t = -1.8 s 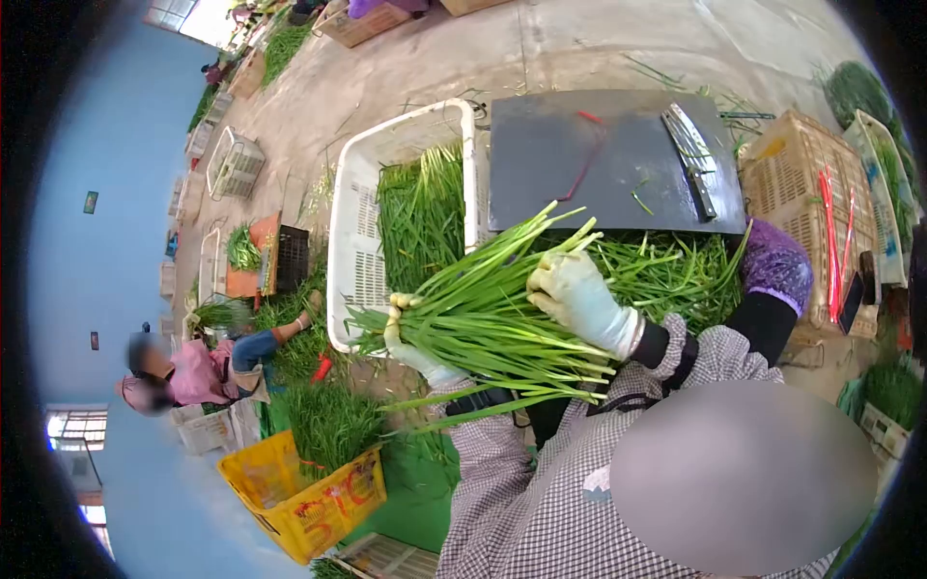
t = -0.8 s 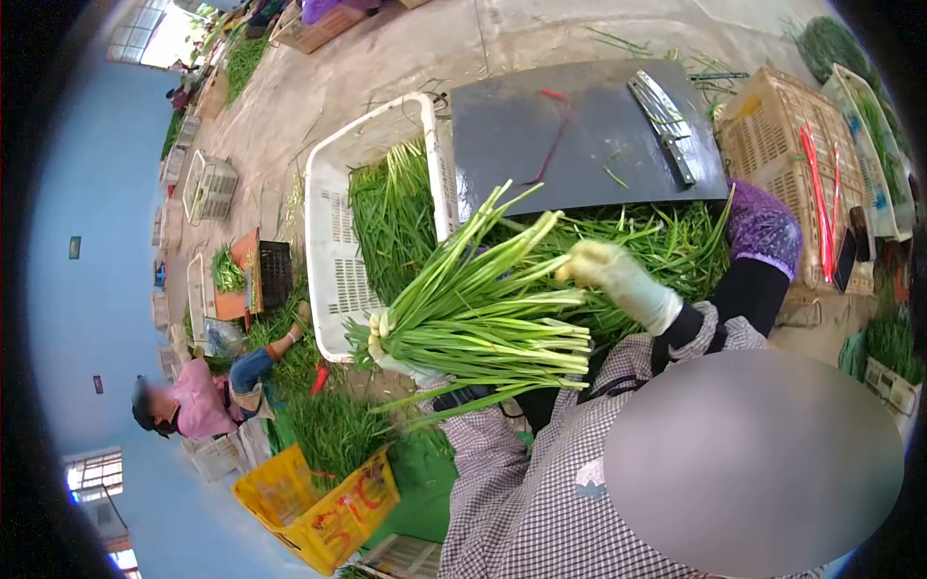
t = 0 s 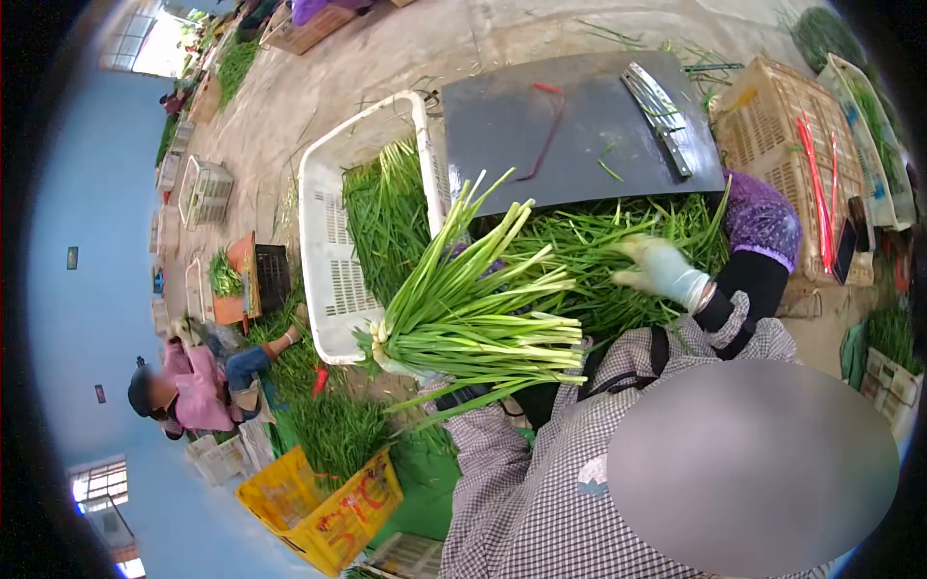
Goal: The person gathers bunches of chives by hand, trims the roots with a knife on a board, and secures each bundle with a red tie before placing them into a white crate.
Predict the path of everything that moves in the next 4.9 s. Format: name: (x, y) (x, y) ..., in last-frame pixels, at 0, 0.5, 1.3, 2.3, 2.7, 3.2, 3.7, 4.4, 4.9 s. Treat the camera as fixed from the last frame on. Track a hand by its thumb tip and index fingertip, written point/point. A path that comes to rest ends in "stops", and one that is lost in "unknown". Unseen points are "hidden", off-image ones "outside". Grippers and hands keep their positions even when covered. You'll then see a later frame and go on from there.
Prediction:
large bunch of chives: (463, 314) (461, 317) (449, 313) (458, 309) (454, 309) (458, 312) (446, 312) (440, 317) (456, 312)
few loose chive leaves: hidden hidden (561, 123) (578, 172) (604, 161) stops
left hand: (378, 345)/(377, 337) (377, 345)/(375, 336) (360, 341)/(349, 314) (372, 334)/(376, 321) (365, 338)/(375, 333) (369, 344)/(378, 341) (362, 341)/(363, 332) (356, 352)/(359, 341) (368, 341)/(375, 337)
right hand: (608, 275)/(606, 257) (581, 262)/(573, 258) (637, 175)/(628, 173) (616, 181)/(615, 169) (572, 288)/(574, 271) (663, 241)/(668, 239) (610, 225)/(605, 220) (550, 288)/(548, 285) (631, 275)/(626, 265)

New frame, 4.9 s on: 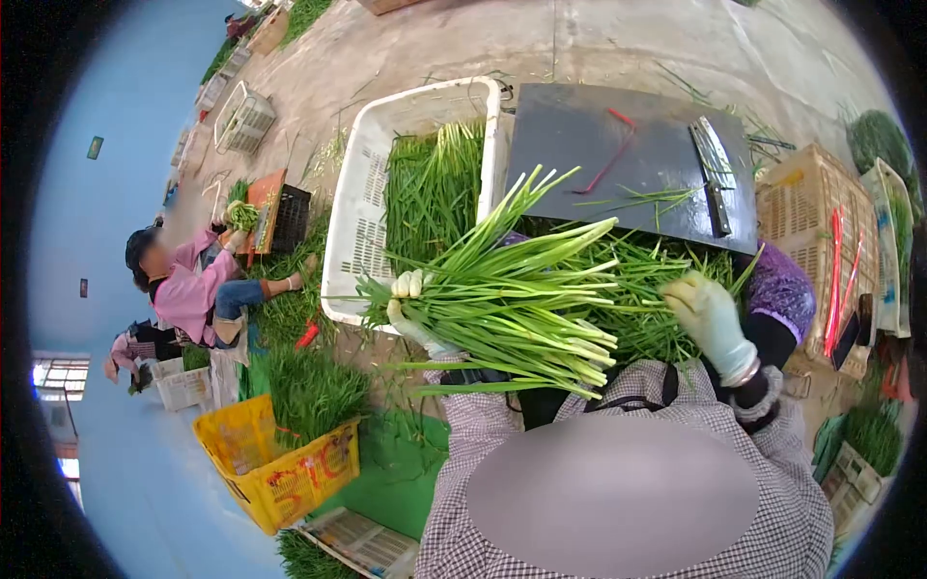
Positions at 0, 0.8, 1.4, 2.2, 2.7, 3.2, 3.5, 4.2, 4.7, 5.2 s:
large bunch of chives: (492, 297) (493, 301) (476, 311) (497, 301) (501, 297) (500, 301) (501, 302) (498, 302) stops
left hand: (396, 301)/(403, 299) (397, 304)/(403, 301) (384, 301)/(396, 289) (405, 315)/(410, 305) (421, 322)/(407, 305) (430, 324)/(407, 305) (446, 317)/(410, 308) (397, 297)/(410, 289) (389, 288)/(404, 283) (392, 286)/(410, 278)
right hand: (669, 304)/(667, 294) (614, 316)/(610, 305) (510, 297)/(507, 290) (574, 321)/(566, 321) (635, 300)/(632, 277) (655, 251)/(649, 262) (648, 311)/(647, 288) (669, 324)/(666, 296) (627, 301)/(613, 295) (608, 328)/(614, 311)

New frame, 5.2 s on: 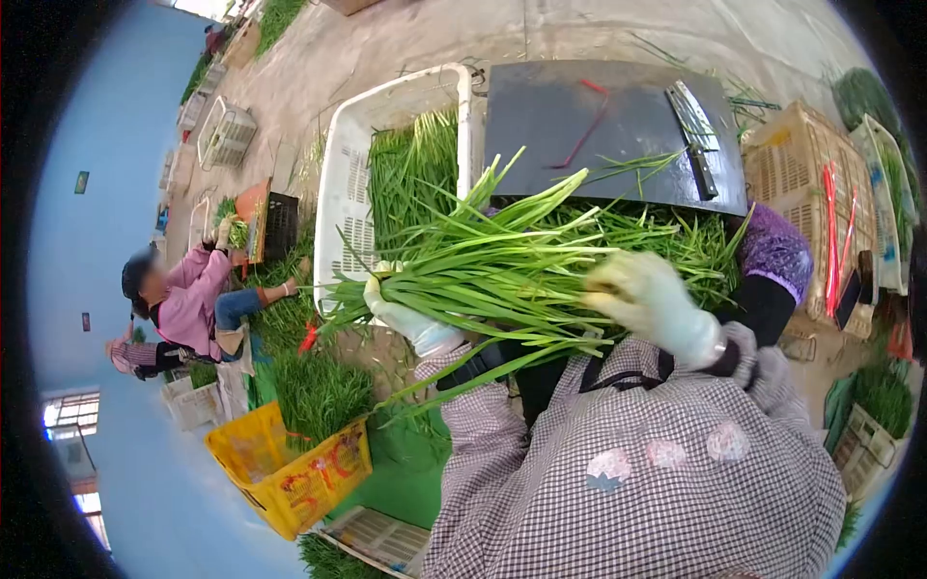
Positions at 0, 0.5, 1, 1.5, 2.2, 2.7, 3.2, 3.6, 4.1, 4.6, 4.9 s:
right hand: (590, 300)/(596, 282) (692, 225)/(669, 225) (553, 262)/(544, 255) (609, 271)/(609, 266) (569, 281)/(553, 270) (657, 254)/(658, 252) (586, 259)/(589, 254) (565, 257)/(575, 245) (633, 258)/(636, 252) (698, 254)/(702, 248) (686, 182)/(685, 170)

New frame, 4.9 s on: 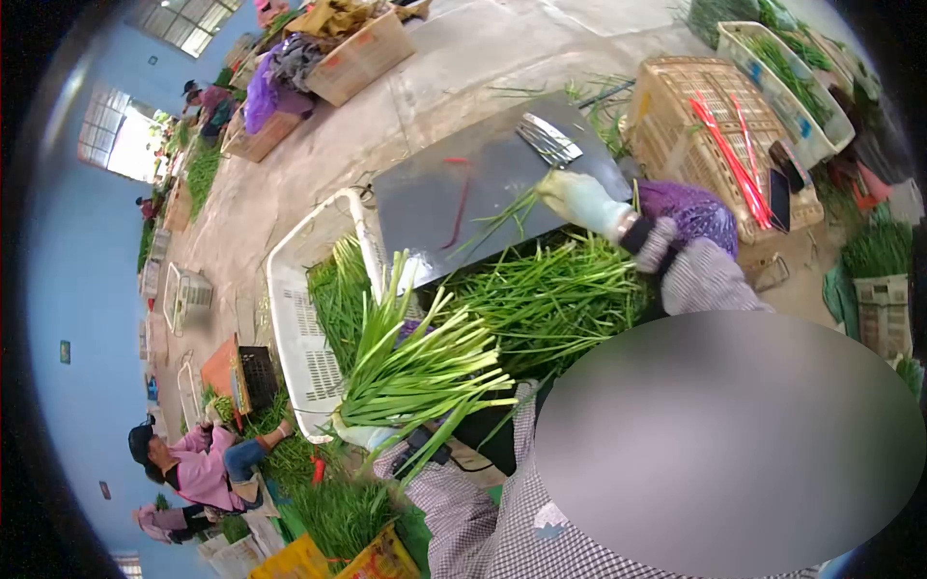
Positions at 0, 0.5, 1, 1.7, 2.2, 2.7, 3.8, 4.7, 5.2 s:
large bunch of chives: (417, 369) (415, 365) (411, 359) (403, 359) (409, 353) (405, 356) (408, 345) (409, 347) (407, 337)
left hand: (333, 410)/(342, 388) (337, 407)/(346, 386) (341, 413)/(348, 392) (329, 405)/(343, 386) (338, 403)/(351, 381) (335, 403)/(347, 377) (342, 398)/(353, 372) stops
right hand: (543, 205)/(540, 195) (527, 311)/(528, 302) (498, 339)/(486, 342) (482, 342)/(474, 352) (546, 296)/(542, 306) (508, 333)/(495, 338) (531, 323)/(522, 314) (589, 292)/(590, 290) (451, 357)/(438, 343)

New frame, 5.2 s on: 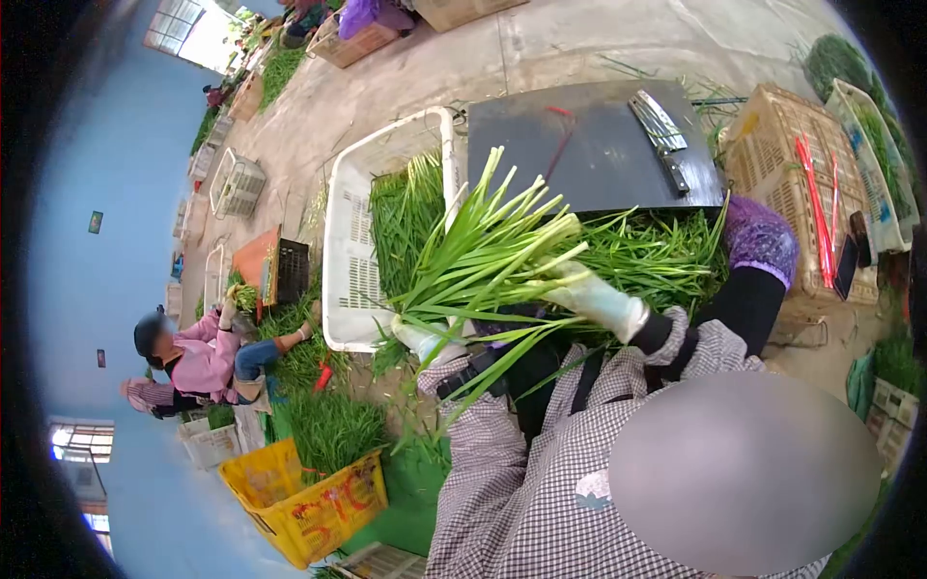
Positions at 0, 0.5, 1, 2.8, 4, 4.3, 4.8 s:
large bunch of chives: (475, 263) (477, 267) (476, 264) (479, 266) (477, 263) (478, 265) (473, 286)
left hand: (393, 310)/(414, 288) (399, 308)/(416, 291) (398, 307)/(417, 288) (411, 303)/(422, 286) (411, 298)/(428, 281) (413, 296)/(428, 286) (377, 276)/(380, 256)
right hand: (533, 290)/(521, 273) (610, 252)/(598, 255) (547, 280)/(537, 278) (548, 293)/(539, 289) (731, 175)/(720, 166) (735, 166)/(721, 160) (542, 212)/(528, 200)

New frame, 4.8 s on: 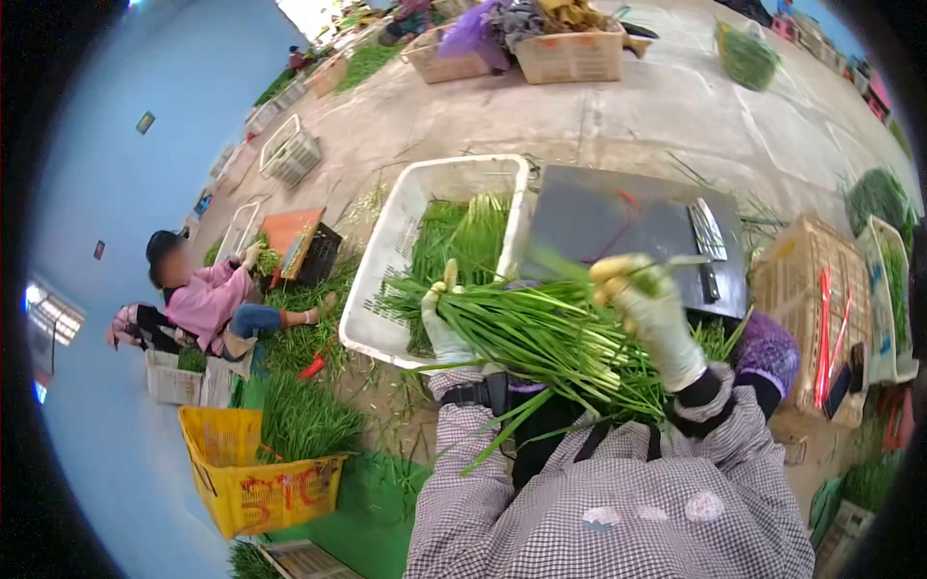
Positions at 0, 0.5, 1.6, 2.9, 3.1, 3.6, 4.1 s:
right hand: (623, 283)/(613, 270) (609, 279)/(597, 276) (587, 277)/(588, 276) (664, 383)/(671, 366) (598, 301)/(604, 297) (601, 263)/(605, 269) (631, 318)/(633, 313)

